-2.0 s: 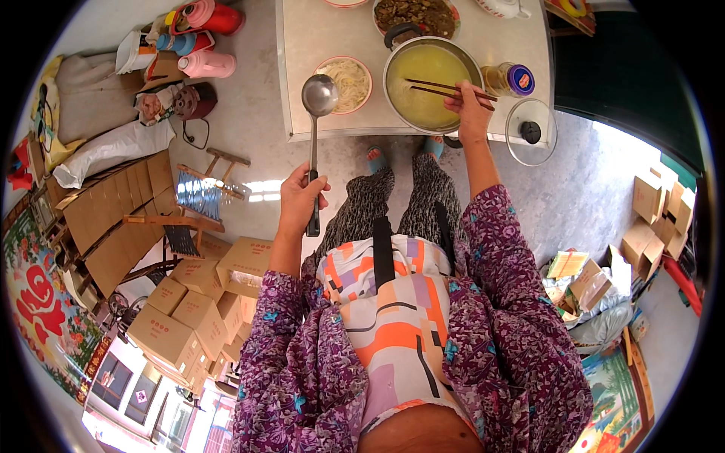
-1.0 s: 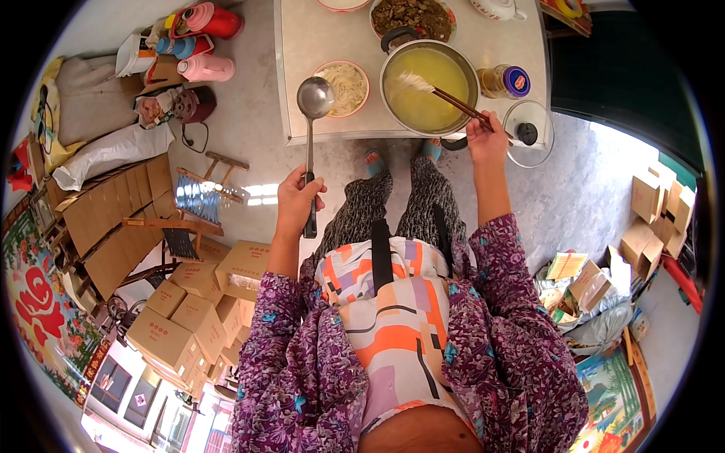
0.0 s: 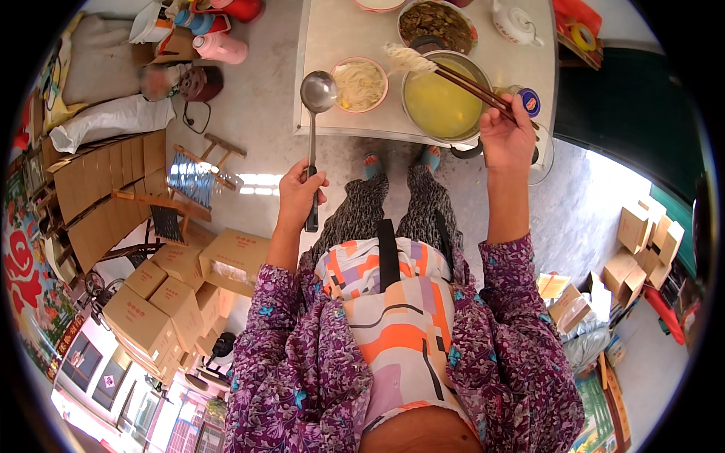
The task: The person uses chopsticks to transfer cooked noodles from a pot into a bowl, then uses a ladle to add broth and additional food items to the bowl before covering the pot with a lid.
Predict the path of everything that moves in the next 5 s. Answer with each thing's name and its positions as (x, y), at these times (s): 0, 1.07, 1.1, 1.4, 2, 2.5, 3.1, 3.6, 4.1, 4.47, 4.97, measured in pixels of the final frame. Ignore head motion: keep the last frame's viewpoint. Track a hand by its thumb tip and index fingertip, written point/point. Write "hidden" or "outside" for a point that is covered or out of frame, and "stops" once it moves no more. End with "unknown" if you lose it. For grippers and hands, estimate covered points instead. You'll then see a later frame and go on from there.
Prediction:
steel ladle with black handle: (313, 131) (307, 138) (308, 138) (314, 133) (322, 130) (321, 131) (322, 132) (316, 135) (310, 139) (300, 143) (304, 142)
pair of long dark wooden chopsticks: (478, 91) (401, 86) (402, 87) (425, 92) (489, 122) (464, 111) (467, 116) (490, 113) (450, 78) (405, 80) (395, 73)
clump of white cooked noodles: (407, 60) (359, 83) stops
right hand: (518, 99)/(505, 97) (408, 79)/(407, 80) (406, 80)/(406, 81) (440, 85)/(435, 86) (493, 111)/(491, 112) (478, 102)/(471, 105) (492, 117)/(483, 117) (522, 123)/(513, 121) (491, 81)/(479, 82) (415, 68)/(409, 71) (393, 64)/(392, 65)

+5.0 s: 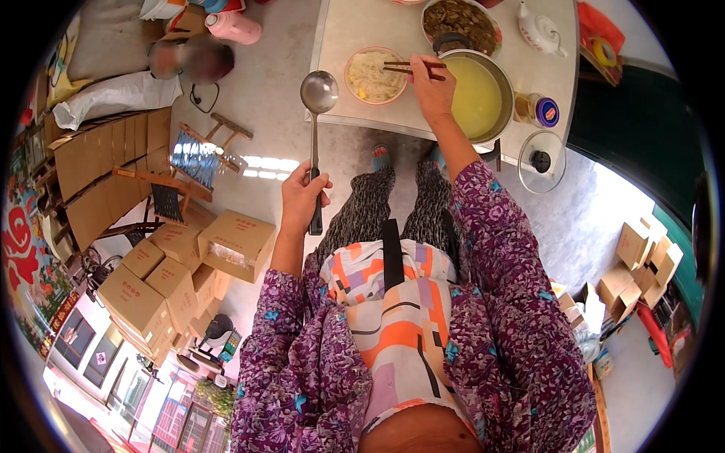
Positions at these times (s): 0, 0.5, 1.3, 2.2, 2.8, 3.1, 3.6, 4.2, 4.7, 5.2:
steel ladle with black handle: (315, 133) (324, 126) (340, 115) (478, 116) (435, 124) (429, 125) (429, 129) (437, 136) (434, 109) (393, 78)
pair of long dark wooden chopsticks: (415, 69) (420, 80) (519, 123) (486, 198) (512, 190) (513, 192) (508, 201) (495, 192) (482, 184) (487, 153)
right hand: (414, 59)/(413, 60) (423, 75)/(422, 75) (559, 153)/(546, 145) (467, 192)/(469, 180) (469, 173)/(475, 169) (466, 171)/(471, 165) (465, 180)/(469, 176) (463, 186)/(466, 184) (461, 159)/(462, 159) (429, 123)/(435, 118)

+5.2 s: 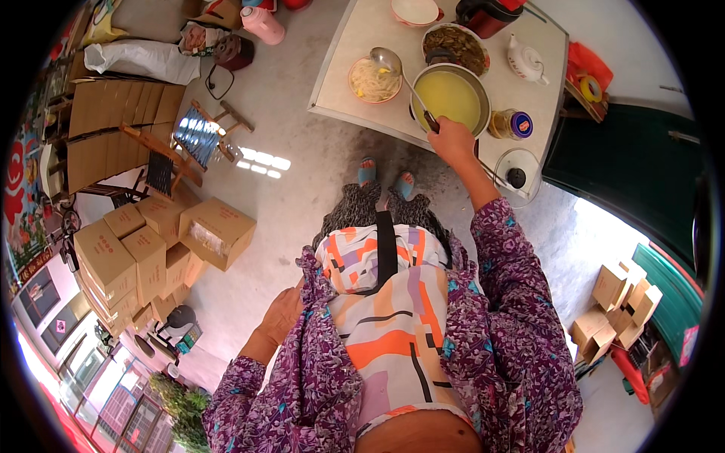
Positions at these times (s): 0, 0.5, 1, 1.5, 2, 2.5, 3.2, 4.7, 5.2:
steel ladle with black handle: (410, 87) (464, 110) (465, 121) (450, 134) (466, 136) (467, 129) (450, 143) (441, 144) (438, 145)
pair of long dark wooden chopsticks: (485, 168) (499, 184) (512, 199) (483, 203) (491, 210) (528, 206) (486, 212) hidden hidden
left hand: (303, 300)/(307, 290) (302, 295)/(305, 281) (292, 288)/(297, 277) (296, 290)/(300, 281) (293, 295)/(301, 284) stops
right hand: (436, 133)/(441, 130) (473, 172)/(478, 172) (474, 163)/(483, 163) (463, 167)/(465, 172) (477, 175)/(479, 180) (488, 176)/(493, 176) (468, 178)/(469, 182) (455, 190)/(457, 193) (451, 198)/(455, 196)

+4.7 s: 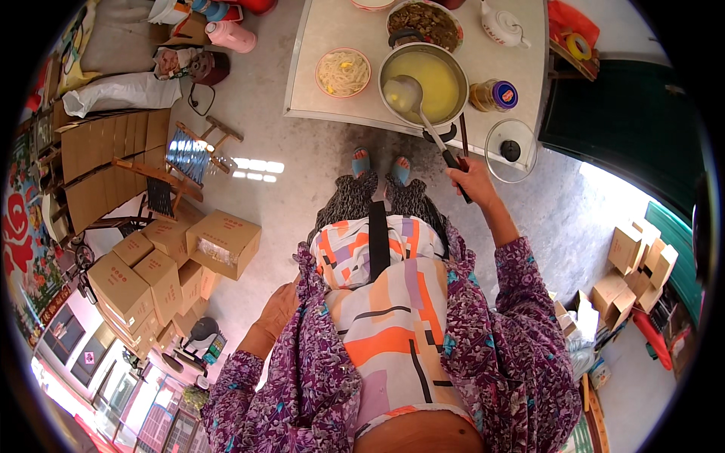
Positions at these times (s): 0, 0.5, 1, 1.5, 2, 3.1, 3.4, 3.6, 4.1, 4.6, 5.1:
steel ladle with black handle: (427, 125) (424, 126) (433, 126) (404, 96) (385, 83) (436, 89) (454, 106) (454, 99) (434, 108) (436, 125) (457, 110)
pair of long dark wooden chopsticks: hidden hidden (479, 203) (460, 176) hidden (503, 167) (517, 187) (517, 176) (502, 184) (485, 193) (490, 190)
right hand: (448, 170)/(452, 173) (445, 179)/(450, 177) (458, 174)/(457, 175) (432, 139)/(433, 143) (414, 127)/(422, 124) (461, 154)/(466, 150) (475, 160)/(483, 159) (472, 147)/(480, 146) (454, 145)/(460, 148) (462, 162)/(464, 166) (472, 156)/(476, 157)

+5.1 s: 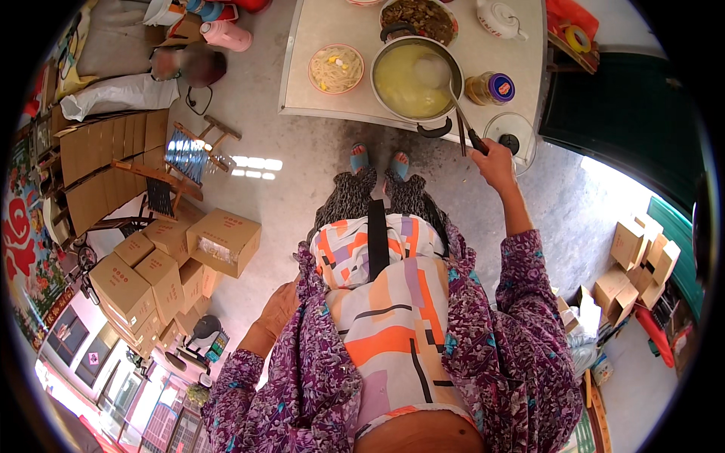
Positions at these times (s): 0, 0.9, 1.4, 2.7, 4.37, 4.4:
steel ladle with black handle: (457, 104) (439, 120) (436, 122) (426, 123) (401, 94) (398, 93)
pair of long dark wooden chopsticks: (491, 186) (500, 180) (491, 189) (475, 199) (462, 168) (458, 166)
right hand: (472, 151)/(477, 152) (469, 151)/(474, 156) (465, 162)/(469, 167) (450, 166)/(449, 169) (430, 134)/(430, 137) (426, 133)/(427, 135)

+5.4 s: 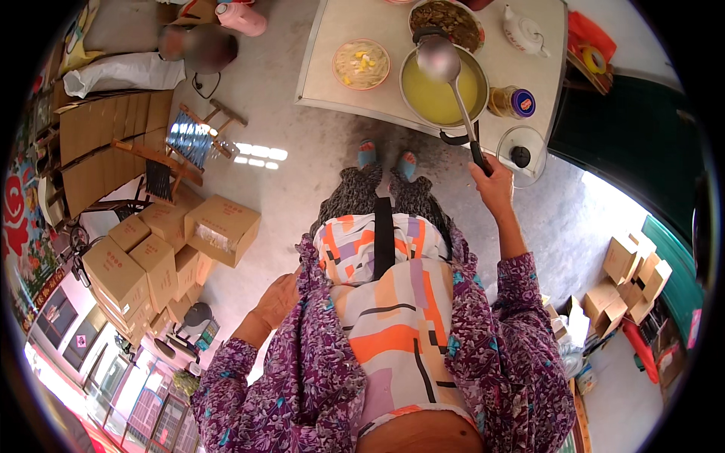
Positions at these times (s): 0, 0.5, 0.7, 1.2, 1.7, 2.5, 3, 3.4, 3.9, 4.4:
steel ladle with black handle: (459, 100) (453, 118) (454, 119) (435, 102) (401, 81) (408, 80) (425, 76) (463, 101) (459, 104) (467, 110)
pair of long dark wooden chopsticks: (477, 166) (481, 163) (487, 197) (478, 186) (434, 116) (453, 155) (466, 161) (493, 187) (513, 192) (496, 196)
right hand: (471, 165)/(475, 159) (466, 163)/(469, 164) (471, 166)/(470, 169) (460, 154)/(456, 154) (419, 123)/(424, 125) (423, 117)/(426, 122) (445, 121)/(444, 124) (477, 154)/(475, 156) (477, 165)/(485, 155) (477, 169)/(479, 163)

